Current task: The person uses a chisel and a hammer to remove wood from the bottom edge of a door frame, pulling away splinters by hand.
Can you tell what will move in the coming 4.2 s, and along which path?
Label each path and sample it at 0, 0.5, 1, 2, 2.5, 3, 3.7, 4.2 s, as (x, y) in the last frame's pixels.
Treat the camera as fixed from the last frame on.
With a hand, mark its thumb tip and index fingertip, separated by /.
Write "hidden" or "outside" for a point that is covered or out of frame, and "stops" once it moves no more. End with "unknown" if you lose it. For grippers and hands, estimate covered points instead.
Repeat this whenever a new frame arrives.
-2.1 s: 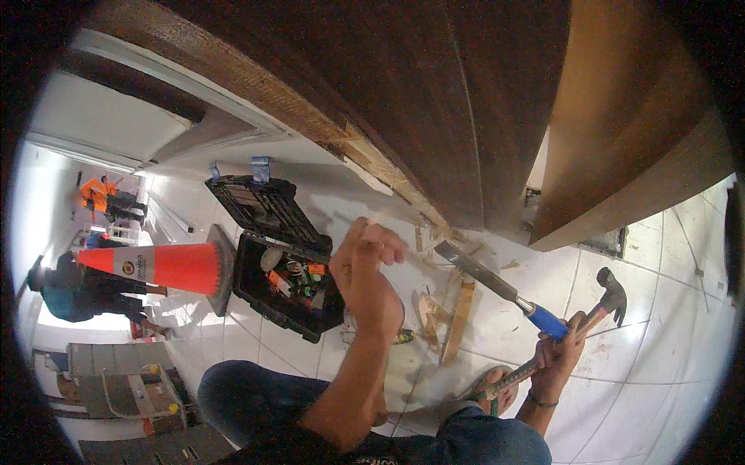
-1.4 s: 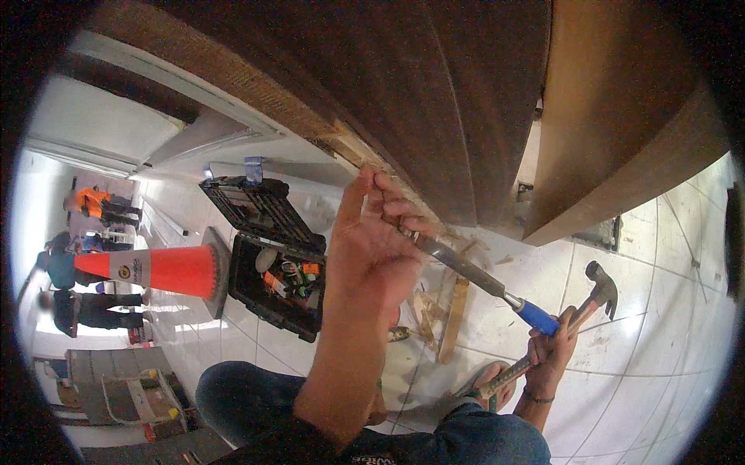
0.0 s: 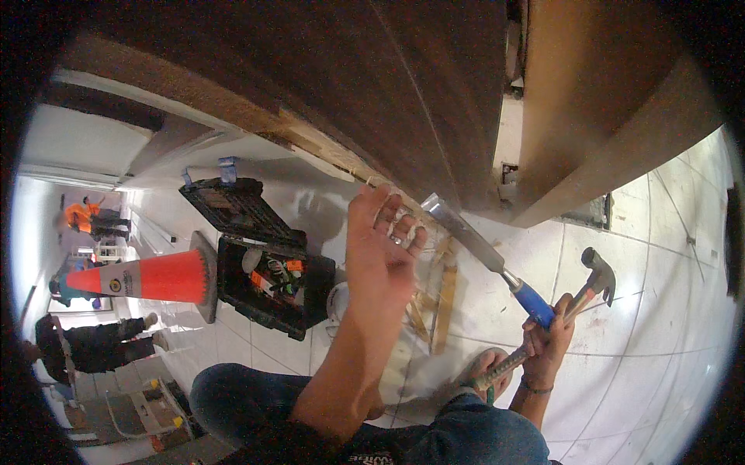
left hand: (372, 194)/(383, 194) (365, 184)/(375, 179) (367, 178)/(370, 169) (377, 183)/(380, 176) (375, 182)/(379, 177) (368, 180)/(374, 170) (377, 185)/(382, 172) (385, 194)/(399, 188)
right hand: (563, 310)/(559, 309) (563, 310)/(560, 310) (562, 308)/(559, 309) (559, 315)/(559, 310) (558, 309)/(555, 307) (559, 312)/(558, 312) (557, 320)/(558, 312) (556, 327)/(556, 315)

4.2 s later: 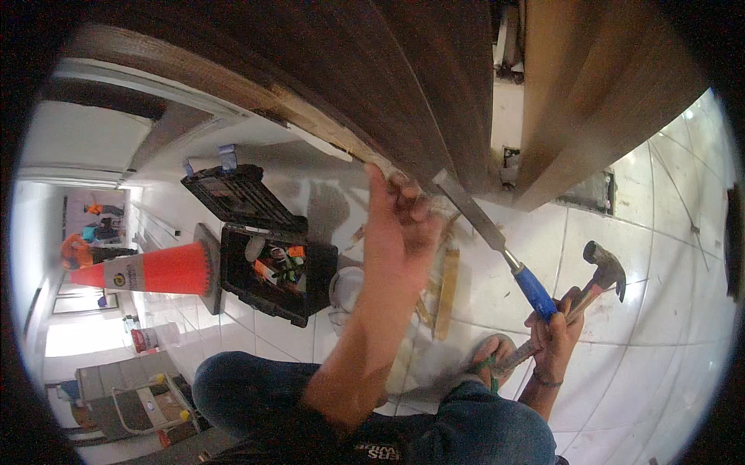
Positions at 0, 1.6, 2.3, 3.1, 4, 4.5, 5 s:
blue-handled chisel: (501, 246) (464, 202) (470, 187) (467, 184) (502, 257) (525, 257) (525, 261)
claw hammer: (562, 323) (575, 306) (576, 311) (576, 285) (566, 312) (568, 319) (565, 320)
left hand: (390, 176)/(405, 169) (494, 208)/(466, 172) (498, 187)/(466, 157) (491, 181)/(477, 170) (350, 184)/(374, 166) (346, 174)/(357, 164) (351, 158)/(361, 159)
right hand: (563, 311)/(562, 300) (599, 297)/(582, 277) (606, 293)/(583, 285) (597, 265)/(588, 255) (588, 284)/(592, 269) (599, 292)/(598, 279) (598, 288)/(598, 281)

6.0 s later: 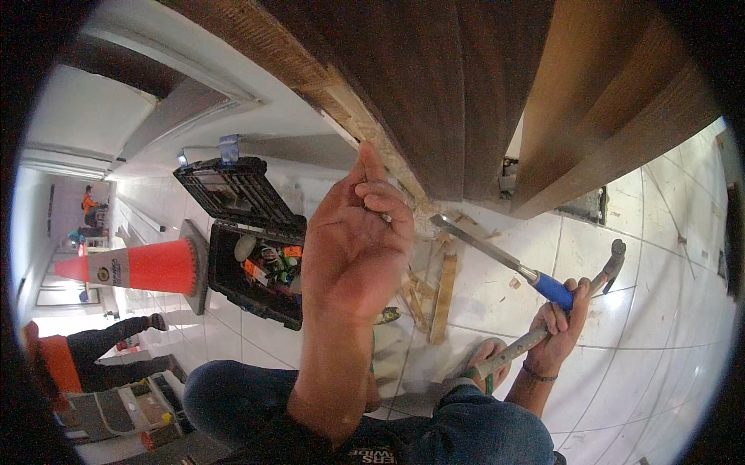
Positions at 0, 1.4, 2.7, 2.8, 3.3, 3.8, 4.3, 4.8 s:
blue-handled chisel: (510, 263) (511, 259) (501, 190) (502, 191) (503, 188) (505, 184) (510, 182) (508, 192)
claw hammer: (556, 320) (558, 314) (593, 294) (590, 297) (588, 299) (590, 308) (587, 323) (585, 319)
left hand: (349, 175)/(365, 151) (291, 190)/(307, 175) (537, 202)/(470, 152) (540, 203)/(471, 152) (540, 200)/(466, 154) (539, 194)/(466, 151) (538, 187)/(469, 145) (543, 207)/(486, 157)
right hand: (585, 289)/(585, 287) (582, 282)/(581, 282) (637, 278)/(617, 268) (632, 279)/(614, 271) (620, 285)/(612, 259) (628, 294)/(609, 280) (617, 317)/(600, 303) (613, 306)/(598, 295)

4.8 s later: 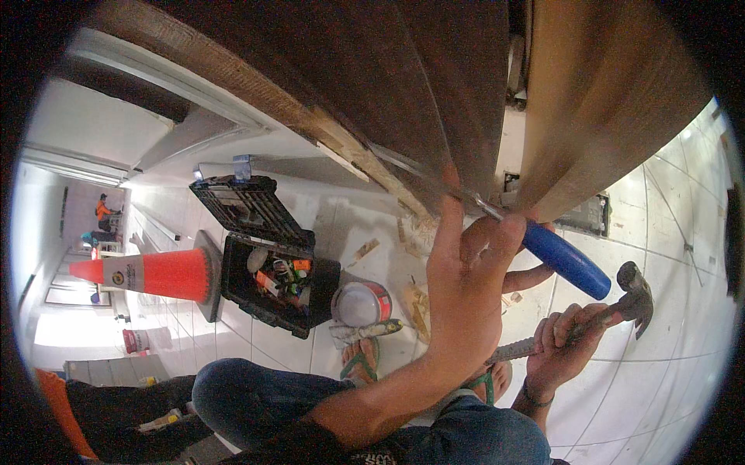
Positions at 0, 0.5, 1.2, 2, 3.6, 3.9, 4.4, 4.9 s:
blue-handled chisel: (487, 208) (485, 206) (488, 211) (490, 202) (487, 183) (488, 180) (481, 175) (477, 172)
claw hammer: (576, 330) (579, 332) (581, 337) (583, 333) (595, 315) (595, 310) (583, 303) (575, 298)
left hand: (517, 221)/(468, 176) (510, 216)/(452, 173) (514, 219)/(454, 176) (515, 211)/(454, 165) (509, 189)/(445, 155) (510, 185)/(445, 152) (501, 179)/(436, 149) (497, 180)/(433, 150)
right hand: (606, 317)/(590, 306) (614, 316)/(591, 312) (612, 326)/(597, 311) (612, 319)/(590, 319) (627, 295)/(609, 286) (626, 289)/(610, 288) (619, 279)/(598, 282) (607, 278)/(584, 273)

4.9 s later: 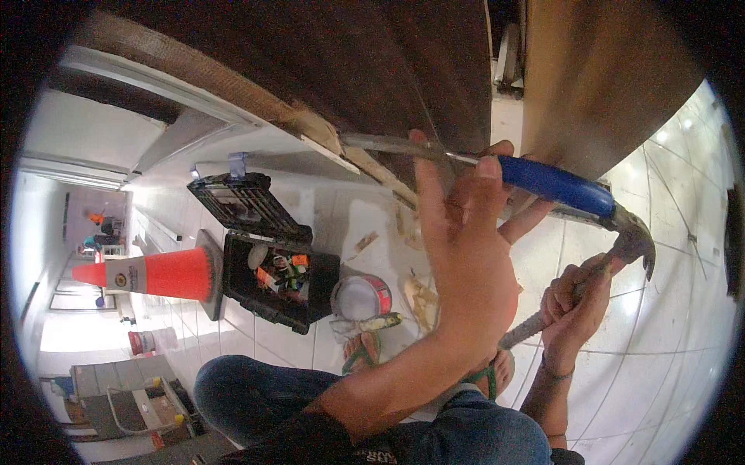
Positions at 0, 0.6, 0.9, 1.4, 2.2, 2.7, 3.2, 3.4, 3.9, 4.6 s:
blue-handled chisel: (471, 159) (473, 157) (470, 157) (470, 158) (463, 157) (431, 230) (459, 223) (455, 226) (462, 218) (468, 202)
claw hammer: (579, 291) (581, 291) (578, 292) (575, 289) (572, 286) (574, 305) (570, 306) (565, 311) (564, 319) (574, 326)
left hand: (491, 167)/(426, 139) (491, 168)/(428, 137) (486, 163)/(444, 138) (487, 165)/(446, 137) (470, 159)/(448, 140) (422, 222)/(440, 209) (462, 211)/(479, 188) (455, 213)/(469, 187) (464, 202)/(475, 177) (473, 187)/(482, 167)
right hand: (612, 270)/(588, 264) (613, 261)/(589, 270) (617, 260)/(593, 270) (606, 261)/(585, 262) (598, 257)/(575, 267) (601, 281)/(578, 293) (610, 284)/(581, 291) (601, 297)/(574, 294) (580, 296)/(567, 298) (608, 321)/(582, 303)

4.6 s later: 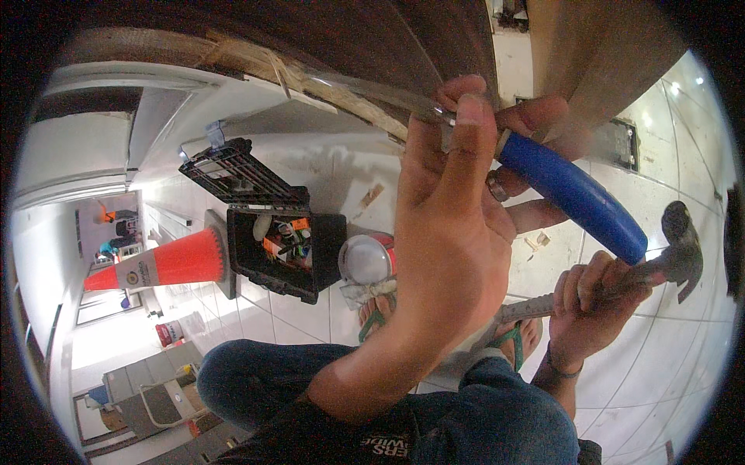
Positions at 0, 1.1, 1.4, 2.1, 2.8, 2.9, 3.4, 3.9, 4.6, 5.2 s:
blue-handled chisel: (462, 122) (451, 102) (445, 108) (453, 98) (480, 169) (461, 152) (456, 115) (460, 70) (466, 46) (474, 48)
claw hammer: (609, 288) (595, 263) (578, 248) (592, 260) (591, 278) (585, 276) (596, 273) (640, 291) (643, 264) (651, 275)
left hand: (462, 92)/(477, 78) (451, 76)/(465, 77) (446, 79)/(458, 80) (455, 68)/(471, 72) (517, 155)/(514, 153) (503, 134)/(501, 138) (493, 86)/(506, 91) (485, 22)/(516, 48) outside/(510, 23) outside/(516, 25)
right hand: (647, 284)/(618, 260) (641, 232)/(612, 238) (614, 215)/(588, 229) (641, 227)/(612, 239) (623, 236)/(610, 244) (616, 236)/(605, 241) (613, 255)/(605, 244) (690, 281)/(670, 260) (687, 241)/(658, 234) (696, 254)/(672, 244)

